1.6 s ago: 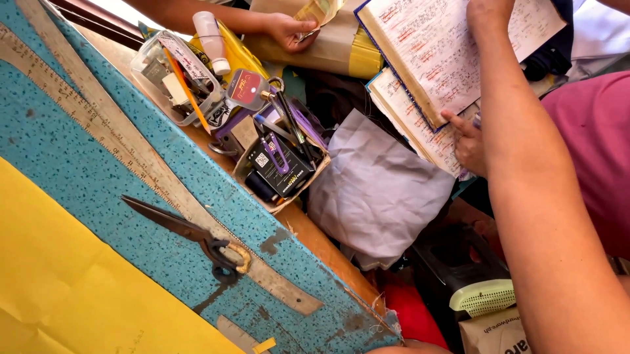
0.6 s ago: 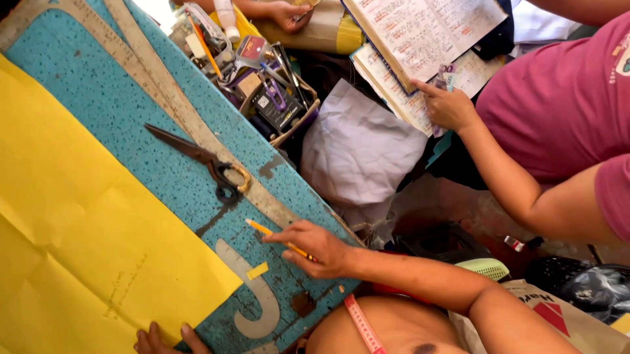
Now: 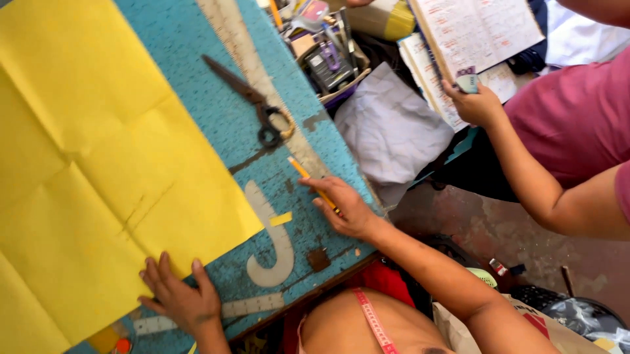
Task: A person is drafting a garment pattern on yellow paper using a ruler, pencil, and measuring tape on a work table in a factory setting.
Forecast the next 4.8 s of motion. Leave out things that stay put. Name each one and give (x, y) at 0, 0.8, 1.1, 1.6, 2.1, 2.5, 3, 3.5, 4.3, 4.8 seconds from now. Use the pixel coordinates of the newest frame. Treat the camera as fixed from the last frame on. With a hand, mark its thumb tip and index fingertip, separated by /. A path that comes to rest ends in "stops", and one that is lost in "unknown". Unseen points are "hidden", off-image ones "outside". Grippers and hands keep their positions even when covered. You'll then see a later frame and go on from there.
yellow pencil: (315, 186) (256, 257) (271, 236) (296, 215) (265, 239) (277, 240) (275, 241) (278, 249) (247, 266) (238, 272)
short straight metal ruler: (222, 311) (222, 311) (222, 311) (230, 298) (226, 281) (215, 285) (199, 235) (210, 231) (213, 231) (218, 228)
white J-shaped curve ruler with yellow tape: (278, 232) (278, 232) (278, 232) (288, 223) (270, 238) stops
left hand: (192, 262)/(163, 254) outside/(84, 333) outside/(75, 347) (171, 327)/(156, 310) (201, 309)/(189, 294) (177, 310)/(175, 301) (177, 254)/(177, 245) (182, 250)/(187, 239) (185, 249)/(189, 238) (197, 247)/(188, 232)
right hand: (316, 200)/(303, 180) (250, 265)/(251, 247) (265, 245)/(260, 229) (289, 227)/(284, 211) (264, 253)/(258, 235) (272, 253)/(267, 236) (271, 254)/(265, 238) (278, 256)/(273, 241) (242, 263)/(232, 249) (229, 269)/(225, 255)

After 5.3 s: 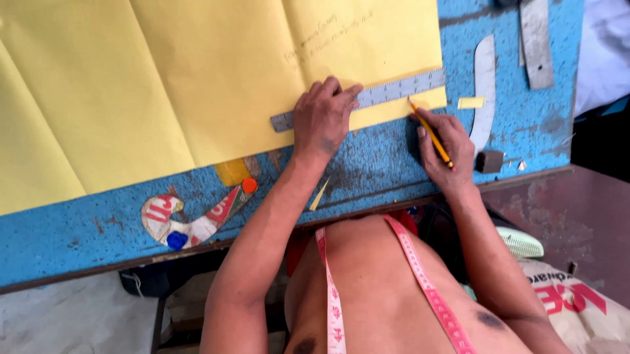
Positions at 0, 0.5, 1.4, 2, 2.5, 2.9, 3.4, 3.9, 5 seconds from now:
yellow pencil: (430, 133) (430, 132) (468, 132) (531, 88) (436, 131) (435, 132) (433, 134) (431, 137) (434, 101)
short straight metal ruler: (358, 100) (357, 101) (353, 106) (358, 100) (359, 100) (359, 101) (359, 103) (341, 43) (343, 27)
left hand: (357, 101)/(360, 90) (358, 101)/(360, 90) (357, 104)/(358, 92) (359, 98)/(361, 88) (357, 102)/(362, 94) (357, 102)/(361, 91) (357, 101)/(361, 91) (340, 45)/(342, 25) (338, 28)/(348, 6)
right hand: (423, 127)/(417, 110) (422, 124)/(414, 108) (454, 105)/(445, 89) (515, 70)/(524, 38) (428, 125)/(421, 108) (429, 126)/(421, 110) (428, 126)/(417, 114) (423, 131)/(420, 111) (425, 94)/(424, 80)

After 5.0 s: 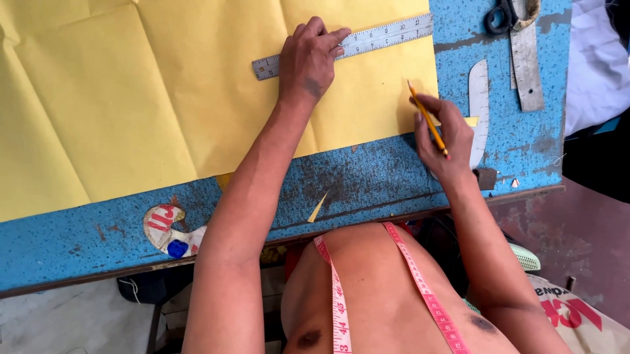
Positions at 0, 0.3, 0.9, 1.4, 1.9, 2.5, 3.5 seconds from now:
yellow pencil: (427, 119) (415, 81) (416, 79) (423, 74) (424, 73) (426, 64) (425, 69)
short straight metal ruler: (343, 46) (342, 46) (343, 48) (342, 44) (340, 47) (387, 73) (390, 77)
left hand: (337, 48)/(347, 28) (337, 48)/(347, 27) (337, 48)/(347, 27) (337, 46)/(344, 25) (340, 62)/(334, 11) (397, 106)/(384, 44) (399, 106)/(387, 48)
right hand: (419, 112)/(418, 99) (408, 77)/(405, 61) (411, 73)/(404, 58) (415, 67)/(408, 56) (415, 66)/(407, 57) stops

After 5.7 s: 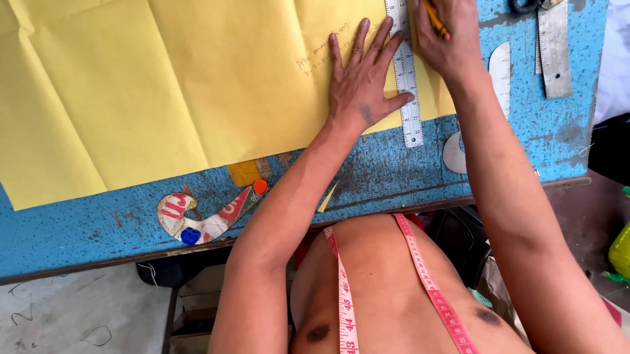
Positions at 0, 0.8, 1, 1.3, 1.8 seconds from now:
yellow pencil: (433, 16) (478, 161) (478, 161) (478, 161) (484, 163)
short straight metal ruler: (404, 62) (408, 48) stops
right hand: (427, 14)/(420, 8) (468, 158)/(472, 137) (469, 158)/(473, 138) (467, 158)/(472, 140) (474, 159)/(476, 141)

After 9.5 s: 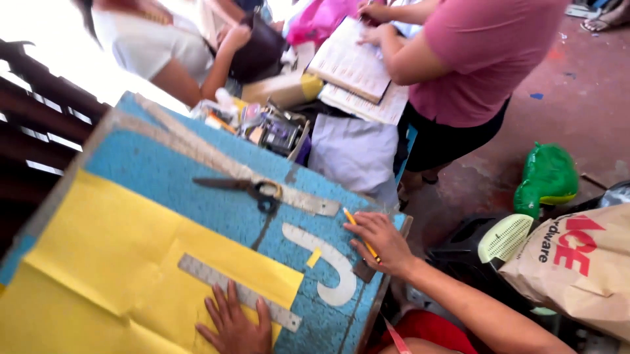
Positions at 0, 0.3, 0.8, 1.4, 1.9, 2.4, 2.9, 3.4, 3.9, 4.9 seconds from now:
yellow pencil: (361, 235) (361, 239) (360, 236) (361, 239) (361, 242) (305, 261) (234, 267) (224, 263) (226, 264) (210, 260)
short straight metal ruler: (240, 292) (241, 293) (240, 289) (236, 293) (238, 294) (227, 281) stops
left hand: (261, 301)/(228, 283) (258, 300)/(228, 283) (257, 295)/(227, 279) (260, 298)/(228, 284) (260, 299)/(228, 283) (251, 289)/(214, 274) stops
right hand: (351, 242)/(344, 226) (351, 244)/(345, 230) (351, 241)/(345, 228) (353, 244)/(345, 234) (353, 250)/(343, 236) (298, 266)/(286, 257) (233, 273)/(222, 266) (223, 270)/(210, 260) (222, 271)/(210, 261) (211, 268)/(197, 255)

